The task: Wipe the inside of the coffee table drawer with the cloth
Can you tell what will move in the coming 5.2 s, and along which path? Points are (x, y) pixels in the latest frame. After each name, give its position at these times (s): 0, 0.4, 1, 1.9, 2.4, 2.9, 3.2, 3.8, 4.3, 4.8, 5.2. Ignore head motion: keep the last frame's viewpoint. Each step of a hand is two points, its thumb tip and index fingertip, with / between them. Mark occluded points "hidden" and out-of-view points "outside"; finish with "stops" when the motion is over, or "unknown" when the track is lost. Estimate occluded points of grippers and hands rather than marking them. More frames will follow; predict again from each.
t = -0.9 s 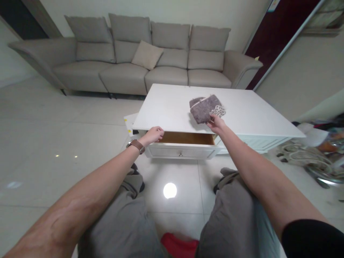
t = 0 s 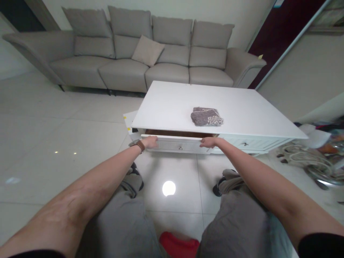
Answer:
left hand: (157, 146)/(158, 142) (158, 142)/(159, 137) (159, 140)/(159, 135) (187, 160)/(182, 158) (183, 143)/(184, 144) (183, 139)/(184, 139) (183, 137)/(184, 136) (184, 136)/(185, 137) (184, 136)/(186, 136) (184, 135)/(186, 136) (185, 133)/(187, 133)
right hand: (198, 149)/(200, 145) (193, 147)/(195, 140) (192, 144)/(195, 135) (189, 170)/(178, 161) (194, 165)/(178, 151) (194, 162)/(176, 149) (193, 162)/(177, 148) (191, 164)/(176, 148) stops

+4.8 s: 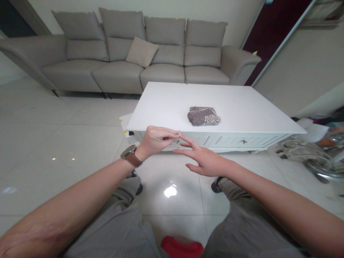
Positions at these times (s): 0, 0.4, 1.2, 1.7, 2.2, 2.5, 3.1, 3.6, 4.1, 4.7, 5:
left hand: (179, 137)/(181, 138) (180, 135)/(182, 135) (180, 135)/(184, 134) (180, 136)/(183, 133) (181, 137)/(184, 137) (182, 138)/(179, 141) (183, 132)/(173, 134) stops

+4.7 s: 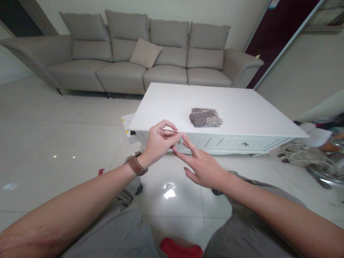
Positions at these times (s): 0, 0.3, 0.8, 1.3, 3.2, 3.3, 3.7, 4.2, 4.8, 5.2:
white drawer with wooden interior: (180, 145) (180, 145) (180, 145) (180, 145) hidden (182, 141) (181, 141) (180, 146) (179, 150) (180, 153)
right hand: (188, 167)/(173, 151) (188, 168)/(173, 152) (188, 168)/(173, 152) (188, 168)/(173, 152) (210, 151)/(203, 149) (210, 153)/(204, 152) (210, 155)/(205, 152) (204, 157)/(199, 151) stops

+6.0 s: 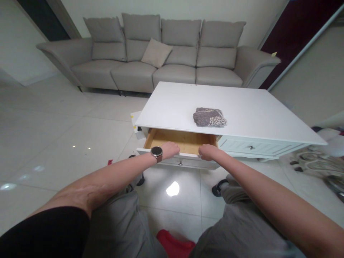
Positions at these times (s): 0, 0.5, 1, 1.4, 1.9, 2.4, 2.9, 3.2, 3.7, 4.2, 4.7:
brown patterned cloth: (209, 118) (209, 118) (209, 118) (209, 118) (209, 118) (209, 118) (209, 118) (209, 118) (210, 116) (193, 129) (188, 139)
white drawer with wooden interior: (181, 154) (181, 154) (181, 155) (180, 157) (180, 159) (180, 162) (181, 163) (180, 164) (186, 159) (174, 165) (174, 165)
left hand: (174, 153)/(174, 154) (172, 150)/(171, 153) (172, 152)/(171, 154) (171, 156)/(171, 158) (169, 162)/(171, 161) (166, 171)/(170, 167) (165, 178)/(169, 172) (183, 148)/(184, 147) (212, 134)/(210, 120) (195, 124)/(195, 126) (183, 145)/(186, 126)
right hand: (203, 156)/(202, 156) (209, 157)/(207, 156) (208, 159)/(206, 157) (209, 161)/(205, 159) (209, 168)/(204, 163) (211, 179)/(207, 171) (210, 181)/(204, 177) (201, 182)/(197, 177) (194, 181)/(190, 175) (196, 154)/(199, 134) (192, 134)/(192, 130)

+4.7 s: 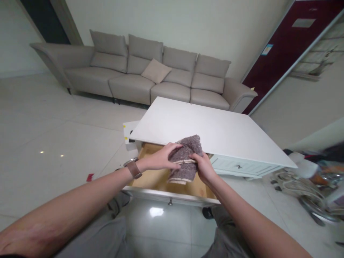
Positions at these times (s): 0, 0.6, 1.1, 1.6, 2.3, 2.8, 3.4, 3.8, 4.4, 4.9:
brown patterned cloth: (185, 159) (178, 158) (186, 162) (188, 169) (182, 184) (185, 190) (186, 165) stops
left hand: (181, 166)/(184, 146) (182, 163)/(179, 146) (177, 148)/(182, 144) (187, 159)/(191, 152) (187, 167)/(191, 168) (189, 187)/(193, 169) (182, 154)/(182, 147) (182, 154)/(182, 149) (184, 167)/(184, 152) (185, 166)/(183, 150)
right hand: (189, 155)/(189, 150) (181, 164)/(182, 148) (196, 160)/(198, 151) (198, 158)/(196, 149) (189, 174)/(190, 161) (185, 177)/(183, 171) (200, 154)/(193, 154) (189, 161)/(189, 156) stops

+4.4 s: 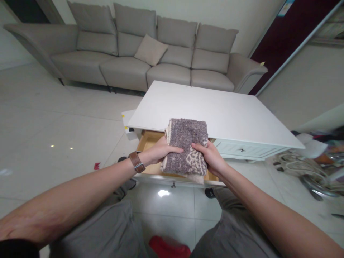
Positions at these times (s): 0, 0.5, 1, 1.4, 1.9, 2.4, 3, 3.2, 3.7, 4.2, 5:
left hand: (185, 151)/(184, 137) (185, 151)/(183, 135) (184, 142)/(183, 134) (182, 140)/(182, 134) (178, 138)/(181, 136) (175, 134)/(182, 137) (182, 140)/(182, 135) (181, 142)/(181, 136) (179, 135)/(181, 134) (179, 134)/(182, 136) (181, 138)/(182, 134)

